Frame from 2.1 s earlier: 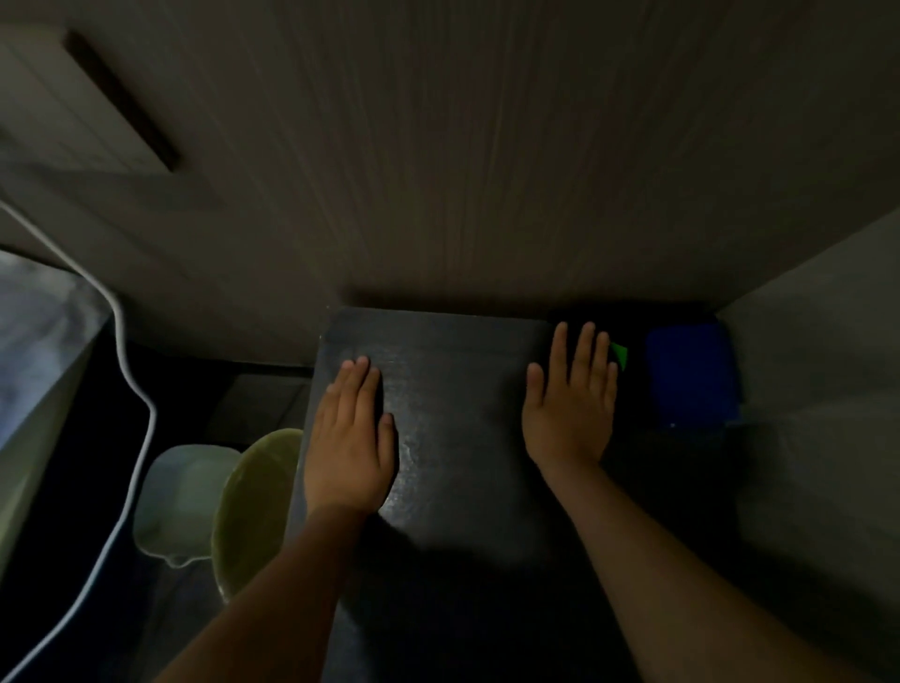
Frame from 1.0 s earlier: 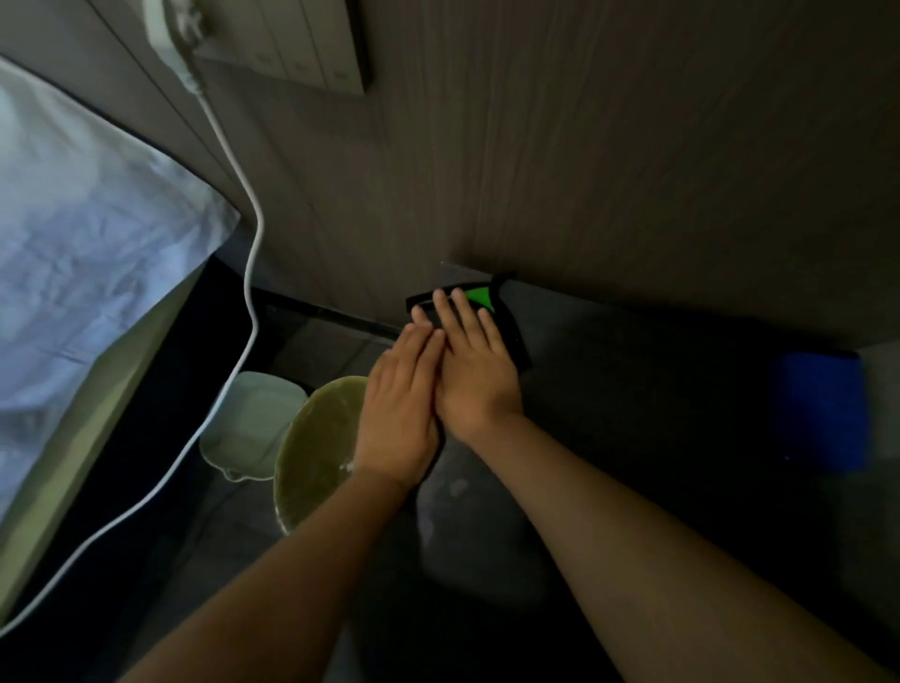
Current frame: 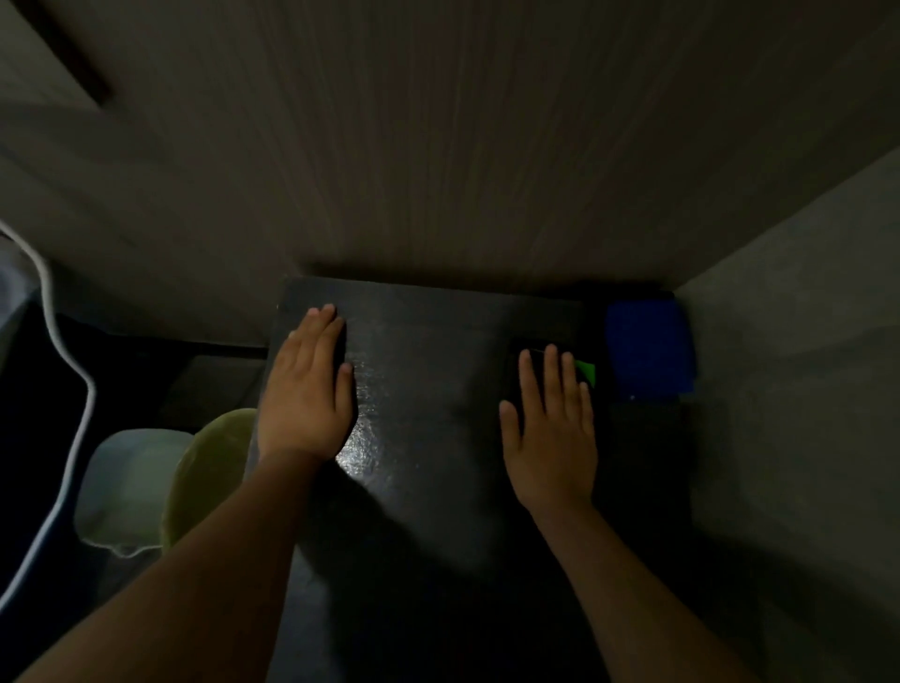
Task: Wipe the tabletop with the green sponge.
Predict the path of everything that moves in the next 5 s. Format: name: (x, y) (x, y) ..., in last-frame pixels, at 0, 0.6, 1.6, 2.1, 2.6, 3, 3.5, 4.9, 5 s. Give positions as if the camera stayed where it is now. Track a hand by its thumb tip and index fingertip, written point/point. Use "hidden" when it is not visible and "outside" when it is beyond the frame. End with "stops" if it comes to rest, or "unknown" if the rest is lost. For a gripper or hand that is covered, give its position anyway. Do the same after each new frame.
green and dark gray sponge cloth: (554, 399) (521, 457) (310, 489) (346, 487) (514, 463) (602, 472) (665, 496) (571, 541) (570, 541)
left hand: (346, 364)/(336, 320) (349, 360)/(335, 309) (355, 351)/(358, 298) stops
right hand: (508, 396)/(533, 350) (469, 449)/(520, 411) (244, 510)/(286, 447) (294, 530)/(301, 457) (465, 484)/(486, 423) (556, 481)/(581, 424) (619, 492)/(662, 447) (517, 525)/(574, 492) (515, 526)/(572, 492)

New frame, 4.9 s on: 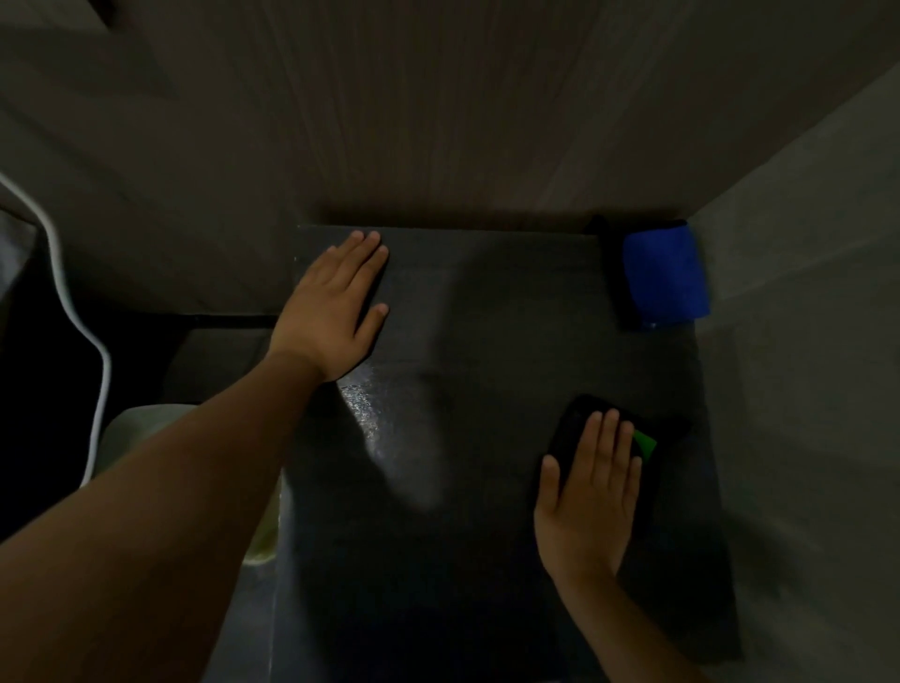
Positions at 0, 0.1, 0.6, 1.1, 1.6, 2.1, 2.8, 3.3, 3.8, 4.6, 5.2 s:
green and dark gray sponge cloth: (605, 462) (604, 462) (533, 465) (465, 466) (388, 469) (336, 477) (357, 573) (426, 559) (501, 531) (614, 485) (666, 499)
left hand: (384, 303)/(379, 248) (383, 303)/(378, 247) (383, 303)/(378, 246) (382, 302)/(377, 247) (384, 303)/(377, 245) (384, 304)/(377, 247) (414, 401)/(432, 358) (415, 403)/(430, 358) (419, 405)/(431, 358) (419, 404)/(429, 359) (414, 401)/(401, 344)
right hand: (553, 453)/(603, 418) (551, 453)/(601, 418) (482, 465)/(531, 422) (405, 473)/(453, 422) (326, 475)/(371, 423) (286, 498)/(317, 431) (306, 629)/(318, 542) (383, 611)/(389, 523) (454, 563)/(463, 491) (570, 503)/(587, 441) (619, 503)/(648, 449)

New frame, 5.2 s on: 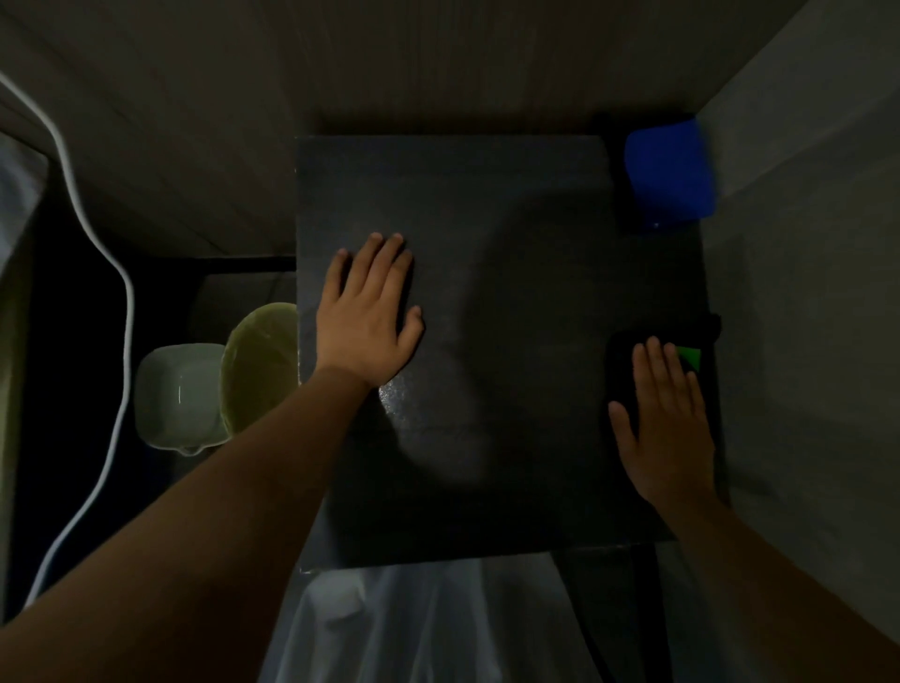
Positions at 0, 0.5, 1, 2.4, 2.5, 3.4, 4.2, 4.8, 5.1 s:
green and dark gray sponge cloth: (662, 390) (697, 429) (689, 442) (513, 466) (490, 463) (357, 475) (453, 491) (603, 462) (676, 458)
right hand: (616, 396)/(647, 347) (651, 433)/(686, 391) (643, 440)/(683, 399) (459, 474)/(496, 422) (434, 473)/(470, 419) (301, 533)/(308, 493) (426, 538)/(407, 472) (563, 492)/(568, 431) (632, 473)/(645, 420)

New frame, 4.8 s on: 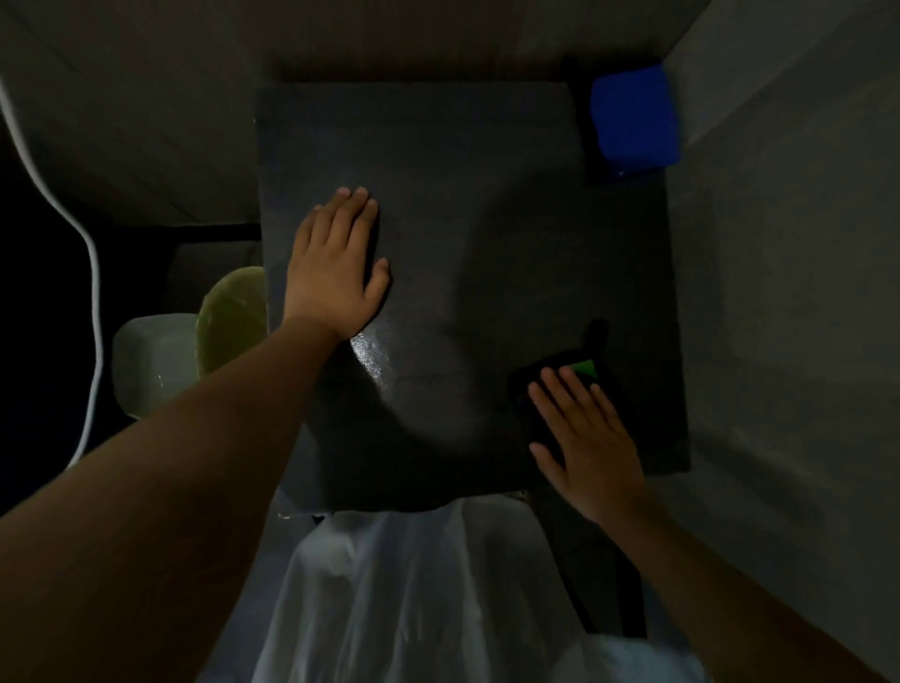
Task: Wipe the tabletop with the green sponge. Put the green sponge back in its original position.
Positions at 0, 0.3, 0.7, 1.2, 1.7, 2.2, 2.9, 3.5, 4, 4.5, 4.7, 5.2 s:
green and dark gray sponge cloth: (570, 406) (638, 400) (664, 414) (637, 309) (613, 231) (538, 247) (563, 248) (566, 246) (645, 101) (628, 105) (617, 117) (615, 119)
left hand: (383, 257)/(366, 201) (383, 257)/(366, 202) (384, 258)/(367, 201) (384, 257)/(365, 203) (383, 257)/(365, 204) (386, 256)/(366, 204) (469, 243)/(459, 197) (529, 239)/(515, 246) (604, 92)/(591, 96) (597, 110)/(599, 101) (594, 113)/(578, 113) (597, 112)/(573, 126)
right hand: (533, 435)/(537, 378) (597, 415)/(611, 366) (623, 400)/(666, 372) (588, 308)/(628, 270) (559, 238)/(593, 189) (502, 287)/(500, 229) (584, 249)/(612, 210) (584, 253)/(594, 248) (678, 91)/(712, 43) (682, 68)/(687, 21) (673, 72)/(670, 56) (667, 85)/(673, 60)

